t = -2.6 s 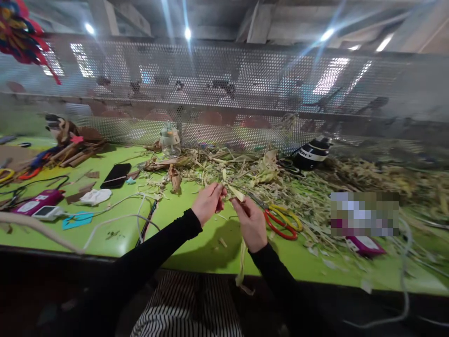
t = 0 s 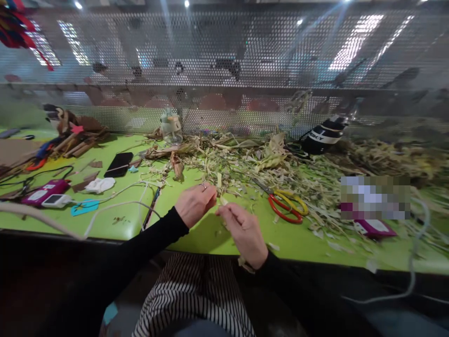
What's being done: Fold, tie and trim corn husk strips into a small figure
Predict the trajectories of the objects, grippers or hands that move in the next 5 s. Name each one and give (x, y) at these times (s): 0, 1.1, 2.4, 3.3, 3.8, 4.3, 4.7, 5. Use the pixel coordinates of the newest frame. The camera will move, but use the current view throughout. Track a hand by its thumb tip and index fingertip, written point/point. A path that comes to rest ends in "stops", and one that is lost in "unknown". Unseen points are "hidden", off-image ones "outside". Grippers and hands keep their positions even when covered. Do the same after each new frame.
small corn husk figure: (220, 193) (208, 199) (215, 199) stops
left hand: (214, 196)/(212, 201) (204, 210)/(205, 208) (211, 204)/(212, 207) (218, 205)/(216, 205) (221, 201)/(212, 200) (221, 202)/(211, 200) (217, 202)/(213, 198) (215, 203)/(220, 202)
right hand: (221, 209)/(217, 219) (212, 196)/(212, 199) (214, 197)/(213, 201) (215, 194)/(215, 199) (220, 200)/(219, 203) (219, 199)/(216, 197) stops

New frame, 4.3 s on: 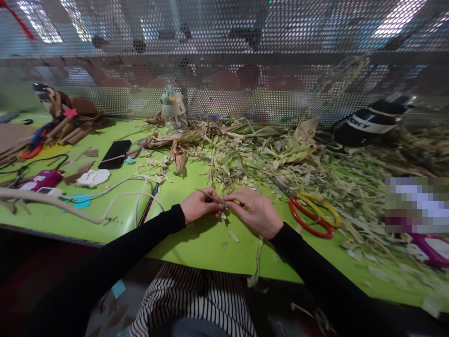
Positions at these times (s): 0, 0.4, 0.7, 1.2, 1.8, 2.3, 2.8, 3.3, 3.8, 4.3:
left hand: (229, 206)/(217, 202) (224, 205)/(219, 200) (221, 206)/(228, 205) (218, 204)/(230, 195) (206, 198)/(216, 194) (212, 207)/(209, 210) (223, 195)/(215, 202) (228, 190)/(222, 200) (238, 206)/(227, 205) (235, 203)/(224, 204)
right hand: (227, 202)/(223, 199) (227, 204)/(224, 202) (227, 200)/(221, 202) (228, 200)/(226, 203) (231, 203)/(231, 209) (228, 218)/(230, 223) (232, 200)/(234, 205) (236, 200)/(237, 204) (229, 209)/(227, 197) (232, 203)/(232, 205)

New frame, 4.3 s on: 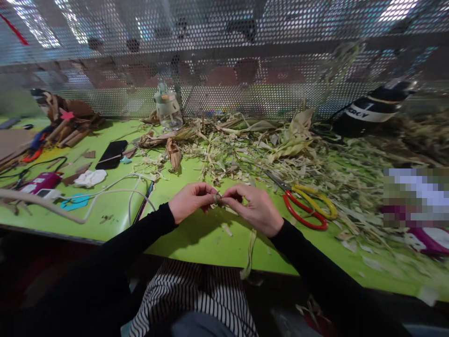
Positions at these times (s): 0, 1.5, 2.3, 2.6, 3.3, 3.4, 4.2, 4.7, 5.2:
small corn husk figure: (218, 200) (223, 204) (222, 206) (223, 208) (236, 198) (236, 198) (229, 200) (236, 192) (230, 190)
left hand: (225, 197)/(216, 198) (215, 205)/(222, 201) (213, 203)/(218, 201) (215, 201)/(213, 203) (232, 207)/(229, 189) (236, 205)/(228, 190) (234, 198)/(226, 196) (232, 187)/(223, 186) (230, 185)/(223, 184)
right hand: (223, 197)/(224, 200) (222, 200)/(218, 203) (222, 202)/(221, 201) (227, 205)/(231, 211) (237, 183)/(239, 185) (235, 183)/(237, 184) (230, 190)/(233, 193) (242, 194)/(250, 193) (229, 193)/(233, 201)

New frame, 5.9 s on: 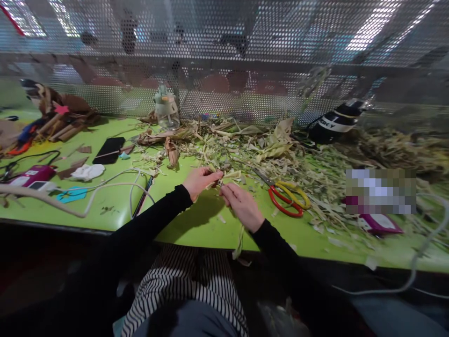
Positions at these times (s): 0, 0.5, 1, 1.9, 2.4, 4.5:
scissors with red and yellow handles: (281, 193) (281, 193) (276, 191) (267, 188) (269, 188) (280, 193)
left hand: (228, 173)/(219, 181) (229, 176)/(226, 178) (225, 175)/(218, 174) (229, 178)/(222, 176) (229, 178)/(222, 177) (231, 185)/(223, 171)
right hand: (222, 187)/(223, 199) (239, 184)/(239, 193) unknown

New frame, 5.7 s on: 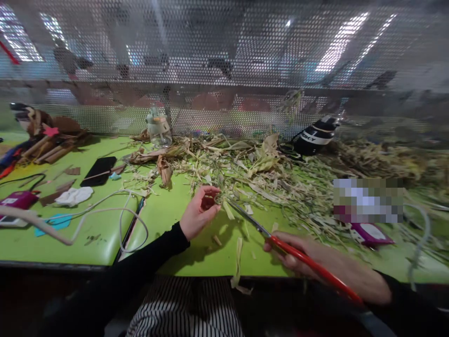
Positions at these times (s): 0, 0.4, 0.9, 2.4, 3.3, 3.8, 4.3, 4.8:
small corn husk figure: (222, 197) (224, 211) (227, 218) (231, 222) (238, 232) (240, 229) (241, 233) (240, 234)
scissors with red and yellow handles: (284, 246) (278, 248) (281, 254) (291, 265) (288, 271) (285, 269) (285, 278) (279, 273)
left hand: (220, 207)/(217, 193) (224, 204)/(220, 202) (238, 229)/(228, 212) (231, 213)/(228, 215) (241, 227)/(233, 218) (245, 225)/(239, 219) (246, 231)/(231, 231) (243, 232)/(233, 233)
right hand: (278, 255)/(269, 252) (274, 248)/(261, 256) (273, 253)/(268, 267) (282, 248)/(277, 274) (287, 267)/(288, 287) (288, 273)/(279, 284) (280, 284)/(280, 292) (275, 275)/(275, 288)

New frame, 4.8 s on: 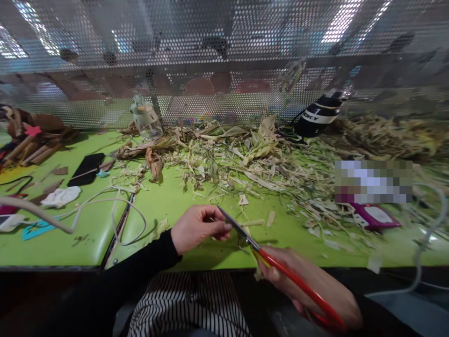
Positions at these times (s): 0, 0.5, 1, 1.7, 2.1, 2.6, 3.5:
small corn husk figure: (232, 227) (217, 195) (227, 197) (200, 180) (199, 183) (202, 189) (201, 194)
scissors with red and yellow handles: (274, 264) (289, 222) (288, 206) (288, 206) (288, 206) (288, 206) (283, 204)
left hand: (234, 224)/(225, 225) (208, 192)/(208, 180) (226, 206)/(223, 190) (199, 184)/(196, 182) (201, 188)/(199, 187) (201, 188)/(200, 189) (198, 185)/(196, 184)
right hand: (267, 270)/(269, 279) (278, 216)/(289, 219) (246, 202)/(237, 187) (205, 177)/(205, 175) (205, 183)/(203, 178) (203, 184)/(206, 189) (295, 212)/(295, 210)

